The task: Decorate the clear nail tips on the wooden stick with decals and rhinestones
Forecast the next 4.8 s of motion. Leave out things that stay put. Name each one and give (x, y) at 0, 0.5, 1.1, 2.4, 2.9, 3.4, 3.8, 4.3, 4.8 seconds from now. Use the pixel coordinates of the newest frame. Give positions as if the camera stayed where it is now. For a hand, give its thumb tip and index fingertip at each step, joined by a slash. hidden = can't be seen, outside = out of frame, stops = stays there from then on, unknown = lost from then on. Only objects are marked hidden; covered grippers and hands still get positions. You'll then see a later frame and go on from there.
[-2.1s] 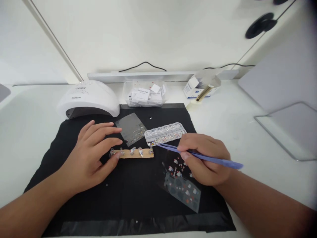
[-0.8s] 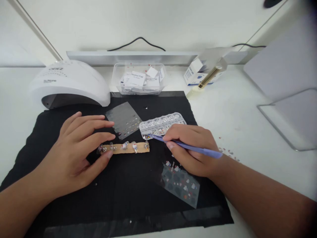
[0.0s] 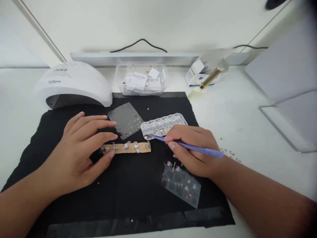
blue tweezers: (186, 145) (192, 150) (196, 159) (197, 190) (182, 174) (182, 176) (184, 177) (193, 186) (189, 178)
wooden stick with nail tips: (126, 148) (126, 148) (126, 149) (126, 145) (125, 144) (125, 144) (125, 144) (136, 151) (135, 153)
left hand: (108, 151)/(115, 140) (110, 150)/(116, 142) (110, 150)/(117, 140) (115, 148)/(122, 138) (115, 147)/(120, 138) (114, 148)/(121, 138) (114, 148)/(120, 138) (123, 156)/(130, 146) (122, 159)/(129, 146)
right hand: (172, 140)/(167, 147) (176, 144)/(171, 150) (179, 153)/(174, 161) (177, 180)/(169, 187) (168, 170)/(163, 176) (169, 170)/(163, 177) (171, 170)/(164, 178) (175, 175)/(168, 183) (172, 169)/(164, 176)

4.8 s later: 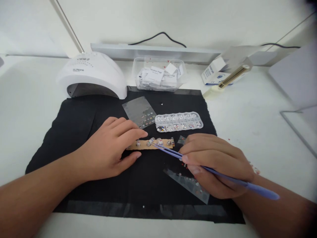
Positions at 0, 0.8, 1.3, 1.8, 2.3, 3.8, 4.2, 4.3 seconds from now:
blue tweezers: (211, 170) (217, 163) (194, 143) (188, 145) (188, 147) (195, 149) (206, 160) (207, 164)
wooden stick with nail tips: (150, 144) (150, 144) (148, 157) (148, 158) (148, 158) (146, 155) (144, 145) (144, 146)
left hand: (137, 149)/(145, 137) (136, 150)/(144, 135) (128, 151)/(142, 148) (128, 150)/(142, 147) (128, 150)/(142, 147) (127, 148)/(141, 145) (126, 142)/(137, 136) (126, 143)/(138, 135)
right hand: (190, 162)/(185, 166) (195, 155)/(190, 158) (183, 140)/(179, 144) (176, 144)/(173, 147) (175, 146)/(171, 148) (182, 146)/(177, 150) (188, 154)/(183, 159) (189, 158)/(182, 163)

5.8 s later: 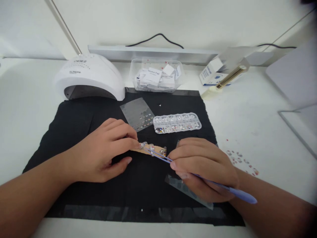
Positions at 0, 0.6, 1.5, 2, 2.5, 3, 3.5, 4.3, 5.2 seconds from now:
blue tweezers: (197, 175) (197, 175) (216, 174) (216, 175) (216, 175) (217, 176) (185, 190) (224, 153) (207, 139)
left hand: (129, 152)/(141, 150) (129, 152)/(141, 150) (128, 151)/(139, 150) (129, 151)/(139, 150) (127, 151)/(135, 146) (125, 142)/(132, 137) (129, 143)/(134, 137) (126, 146)/(132, 142) (126, 144)/(133, 142)
right hand: (181, 167)/(174, 171) (181, 168)/(173, 169) (195, 165)/(188, 171) (194, 165)/(188, 171) (196, 166)/(189, 171) (194, 165)/(189, 170) (177, 185)/(171, 190) (201, 145)/(197, 142) (191, 133)/(185, 136)

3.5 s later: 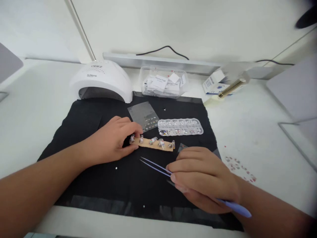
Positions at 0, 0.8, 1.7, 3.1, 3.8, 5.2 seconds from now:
blue tweezers: (191, 186) (227, 155) (211, 142) (210, 150) (208, 151) (207, 154)
right hand: (183, 181)/(177, 186) (206, 148)/(202, 143) (196, 136)/(191, 138) (194, 142)/(189, 144) (191, 142)/(186, 144) (191, 143)/(188, 148)

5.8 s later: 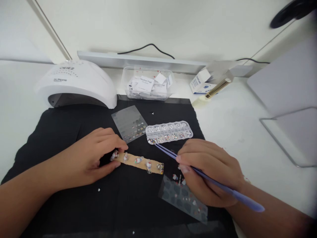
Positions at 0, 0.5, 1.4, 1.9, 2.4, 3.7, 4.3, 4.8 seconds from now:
blue tweezers: (205, 176) (207, 204) (197, 205) (197, 204) (198, 205) (203, 209) (215, 205) (218, 188)
wooden stick with nail tips: (138, 163) (143, 161) (145, 161) stops
left hand: (118, 156)/(126, 153) (122, 156)/(129, 153) (124, 162)/(133, 153) (123, 164)/(133, 163) (124, 165)/(136, 163) (125, 163)/(134, 163) (123, 163)/(131, 164) (123, 159)/(131, 147)
right hand: (185, 160)/(179, 166) (188, 184)/(182, 194) (177, 187)/(170, 195) (176, 186)/(167, 194) (176, 186)/(168, 193) (181, 185)/(174, 195) (187, 184)/(181, 194) (192, 170)/(189, 181)

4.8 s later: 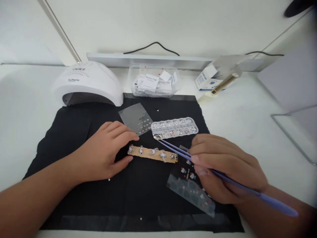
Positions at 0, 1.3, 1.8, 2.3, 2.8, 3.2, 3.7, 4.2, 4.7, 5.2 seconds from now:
blue tweezers: (222, 176) (201, 159) (196, 157) (196, 158) (199, 159) (198, 158) (198, 158) (198, 159) (197, 165) (203, 165)
right hand: (197, 161)/(193, 169) (183, 147)/(179, 151) (181, 147)/(176, 150) (181, 148)/(177, 152) (182, 148)/(178, 151) (182, 148)/(177, 151) (182, 148)/(177, 151) (182, 149)/(177, 153) (182, 152)/(176, 158) (185, 152)/(180, 158)

